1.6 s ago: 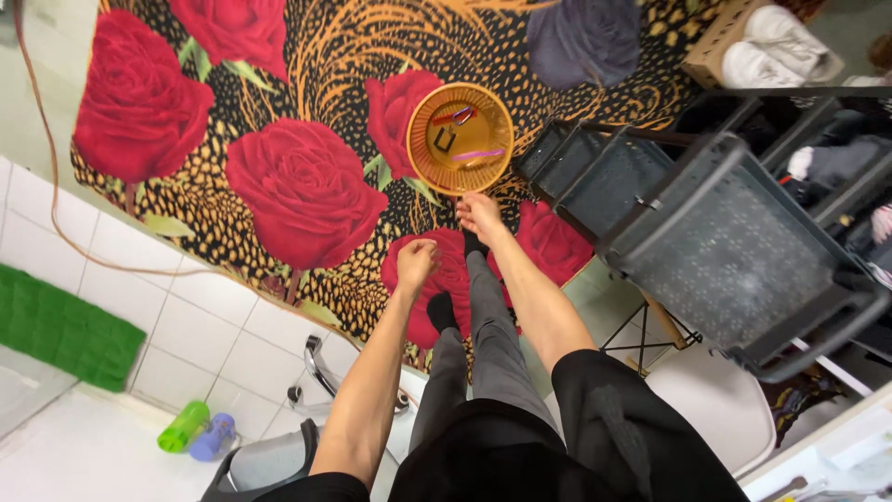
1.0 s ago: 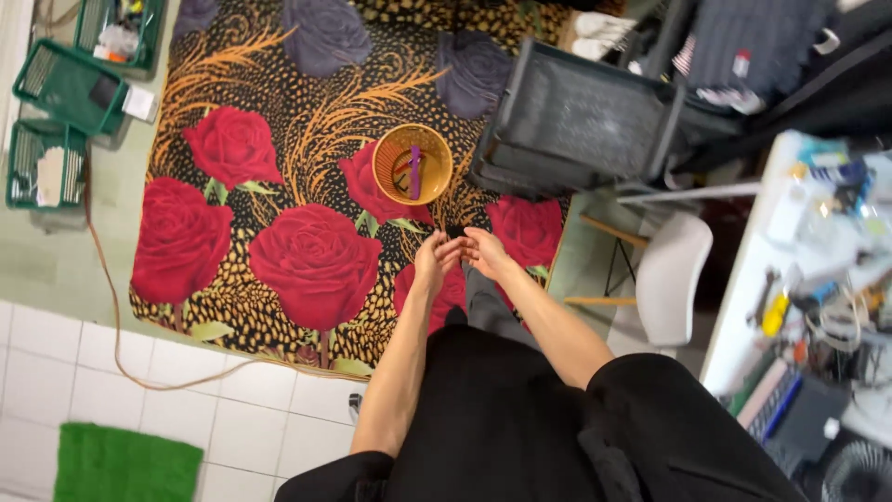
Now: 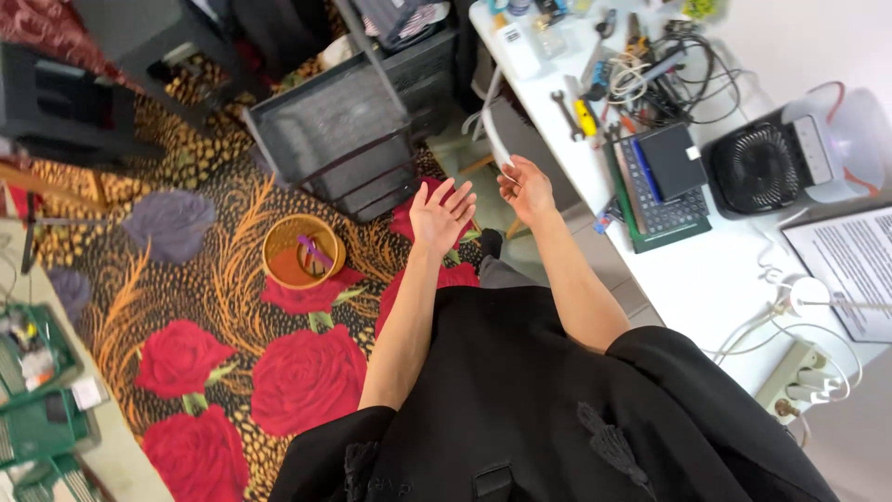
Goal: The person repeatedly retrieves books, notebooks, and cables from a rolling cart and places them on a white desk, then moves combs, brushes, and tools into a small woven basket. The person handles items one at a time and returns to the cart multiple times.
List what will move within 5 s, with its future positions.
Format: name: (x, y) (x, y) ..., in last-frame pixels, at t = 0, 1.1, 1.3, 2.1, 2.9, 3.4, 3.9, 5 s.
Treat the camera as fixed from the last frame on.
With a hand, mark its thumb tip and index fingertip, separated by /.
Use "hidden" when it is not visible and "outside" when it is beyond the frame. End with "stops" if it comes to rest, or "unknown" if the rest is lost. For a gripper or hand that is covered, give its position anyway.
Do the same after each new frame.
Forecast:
metal spoon: hidden hidden (573, 66) (569, 98) (574, 105) (583, 99) (520, 102) (318, 282)
coiled white cable: (627, 79) (627, 79) (627, 79) (627, 79) (631, 111) (642, 125) (546, 133) (362, 259)
left hand: (424, 184)/(453, 178) (492, 77)/(508, 88) (505, 72)/(519, 85) (565, 82)/(563, 88) (581, 104)/(586, 105) (589, 86)/(597, 90) (519, 99)/(527, 101) (308, 280)/(313, 279)
right hand: (519, 162)/(512, 158) (563, 69)/(577, 55) (573, 59)/(591, 41) (579, 85)/(577, 88) (662, 95)/(664, 86) (665, 88)/(655, 88) (560, 100)/(559, 93) (333, 271)/(333, 274)

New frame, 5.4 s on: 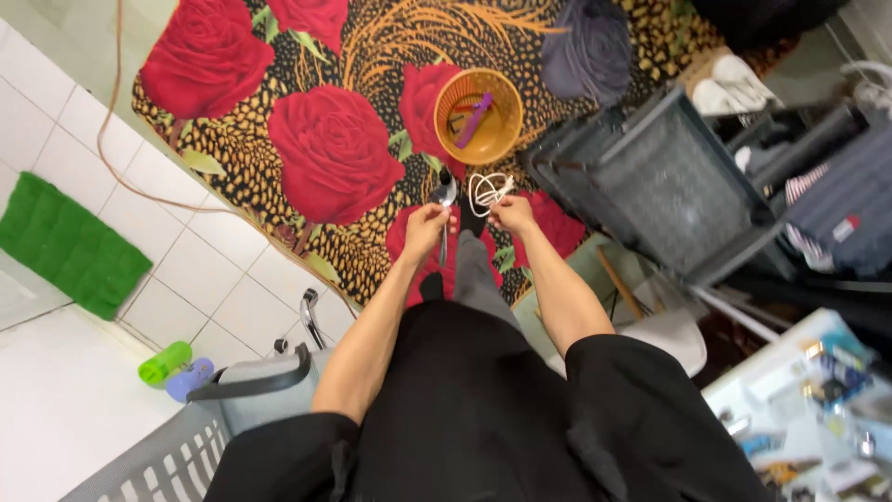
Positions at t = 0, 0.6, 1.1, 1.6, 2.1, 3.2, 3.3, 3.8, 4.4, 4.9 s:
metal spoon: (446, 216) (424, 199) (462, 177) hidden hidden hidden hidden hidden hidden hidden
coiled white cable: (488, 191) (484, 134) stops
gray hair straightener with black cord: (782, 498) (782, 498) (782, 498) (782, 498) (782, 498) (782, 498) (782, 498) (764, 490) (745, 476) outside
left hand: (447, 210)/(450, 212) (424, 195)/(425, 194) (431, 189)/(434, 190) (428, 188)/(431, 187) (473, 211)/(476, 213) (695, 437)/(689, 430) (705, 449)/(698, 442) (742, 472)/(733, 468) (758, 468)/(750, 465) (779, 488)/(766, 475)
right hand: (486, 205)/(486, 208) (433, 196)/(427, 203) (452, 188)/(454, 194) (477, 177)/(476, 173) (511, 226)/(514, 218) (705, 464)/(708, 460) (710, 471)/(712, 466) outside (767, 497)/outside outside

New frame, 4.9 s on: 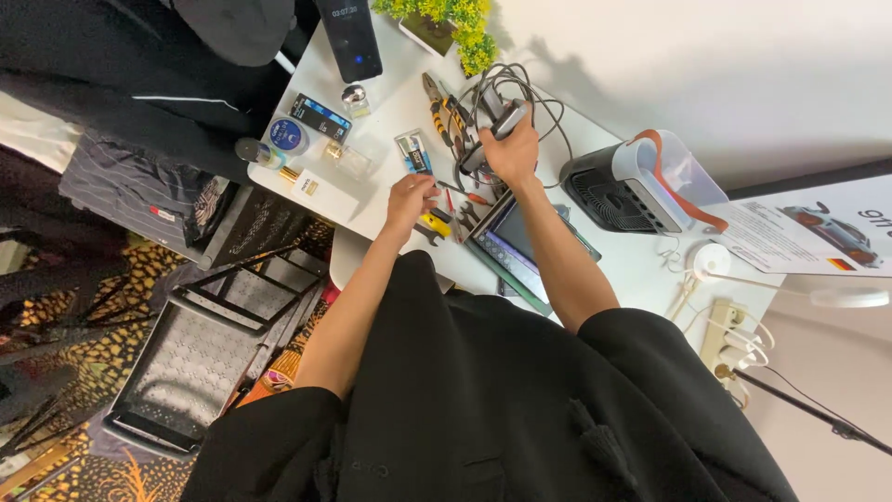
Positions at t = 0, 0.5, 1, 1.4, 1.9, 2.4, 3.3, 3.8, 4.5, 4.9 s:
gray hair straightener with black cord: (498, 134) (480, 149) (433, 178) (411, 205) (364, 254) (304, 374) (342, 473) (349, 437) (311, 373) (311, 373)
left hand: (430, 179)/(432, 181) (466, 170)/(449, 123) (443, 163)/(449, 143) (421, 204)/(433, 185) (345, 252)/(349, 240) (267, 394)/(274, 374) (345, 485)/(336, 480) (355, 441)/(351, 444) (338, 431)/(346, 429) (334, 438)/(341, 435)
right hand: (485, 128)/(512, 103) (467, 150)/(487, 118) (471, 199)/(470, 170) (470, 193)/(466, 166) (361, 271)/(359, 236) (323, 421)/(283, 376) (337, 487)/(336, 476) (346, 428)/(347, 421) (339, 395)/(348, 386) (331, 406)/(343, 396)

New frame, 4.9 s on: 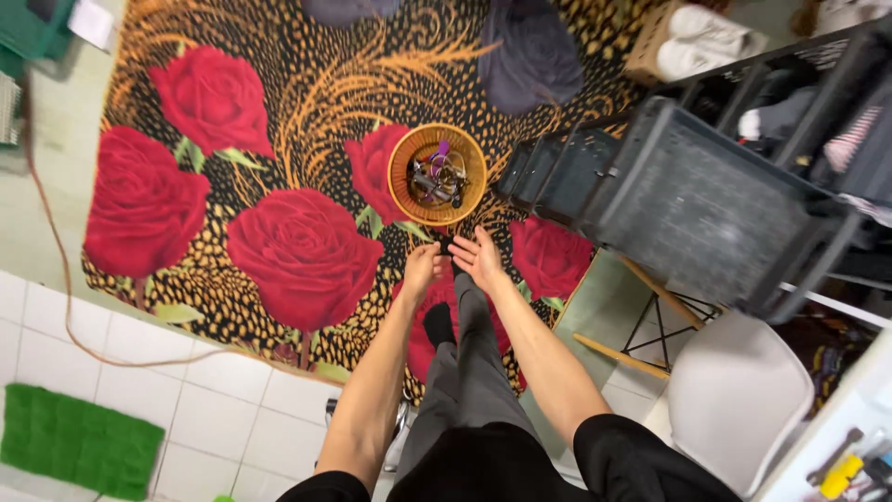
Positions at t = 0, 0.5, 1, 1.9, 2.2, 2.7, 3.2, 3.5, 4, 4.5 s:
left hand: (436, 243)/(440, 250) (529, 292)/(539, 290) (766, 373)/(761, 367) outside outside outside outside outside outside outside
right hand: (481, 228)/(479, 227) (607, 299)/(584, 276) (823, 438)/(796, 398) outside outside outside outside outside outside outside

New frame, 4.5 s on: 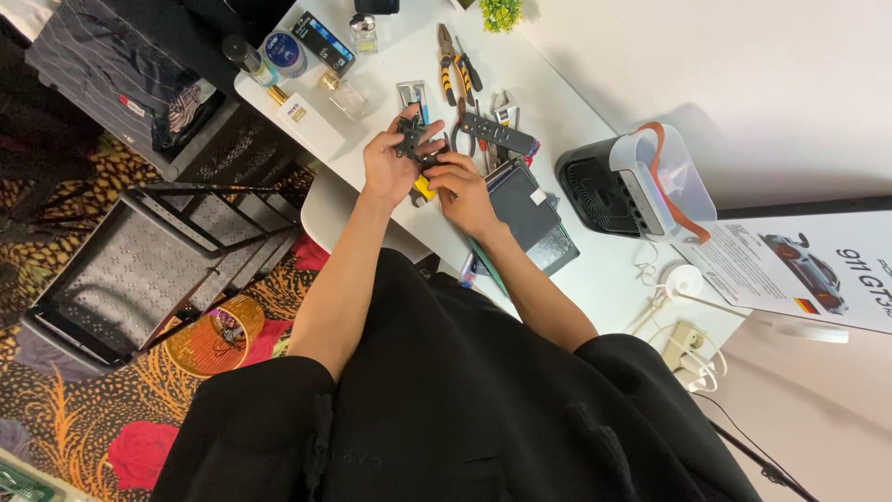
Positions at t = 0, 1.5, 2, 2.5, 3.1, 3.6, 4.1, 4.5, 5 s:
black phone holder clamp: (417, 145) (243, 300) (225, 389) (165, 410) hidden hidden hidden hidden hidden
long red and blue printed ruler: (470, 272) (470, 272) (470, 272) (470, 272) (470, 272) (470, 272) (470, 272) (483, 260) (478, 259)
left hand: (400, 134)/(415, 109) (211, 324)/(205, 302) (207, 420)/(225, 410) (197, 447)/(209, 437) (241, 386)/(250, 379) (362, 317)/(369, 314) (448, 256)/(446, 251) (473, 262)/(462, 257) (478, 269)/(467, 248)
right hand: (440, 188)/(433, 186) (259, 310)/(243, 295) (207, 393)/(224, 393) (183, 409)/(186, 391) (250, 378)/(252, 358) (376, 319)/(377, 302) (474, 229)/(462, 202) (473, 214)/(459, 197) (477, 221)/(471, 210)

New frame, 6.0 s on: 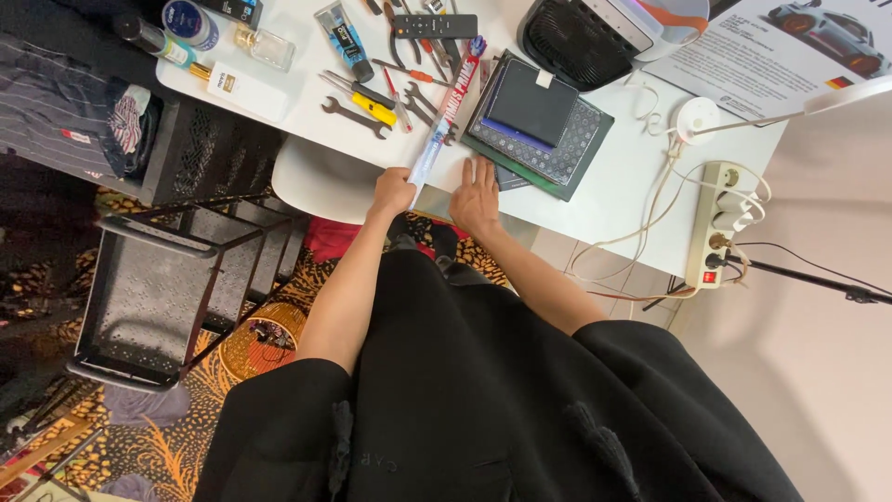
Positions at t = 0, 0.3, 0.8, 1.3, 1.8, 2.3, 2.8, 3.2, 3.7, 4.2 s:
long red and blue printed ruler: (446, 119) (444, 122) (432, 122) (416, 128) (377, 105) (307, 164) (238, 343) (314, 400) (301, 412) (295, 387)
short metal ruler: hidden hidden (455, 151) (449, 154) (431, 153) (345, 166) (271, 332) (297, 402) (304, 392) (292, 359)
left hand: (410, 185)/(414, 180) (411, 188)/(414, 180) (402, 195)/(404, 189) (395, 193)/(399, 192) (368, 169)/(409, 180) (330, 225)/(354, 222) (310, 365)/(308, 372) (326, 411)/(328, 406) (326, 416)/(326, 411) (315, 392)/(316, 389)
right hand: (458, 191)/(470, 159) (445, 193)/(463, 160) (446, 197)/(449, 153) (440, 199)/(434, 189) (462, 128)/(465, 122) (382, 198)/(369, 176) (319, 357)/(304, 345) (324, 417)/(321, 410) (322, 400)/(319, 396) (304, 361)/(303, 358)

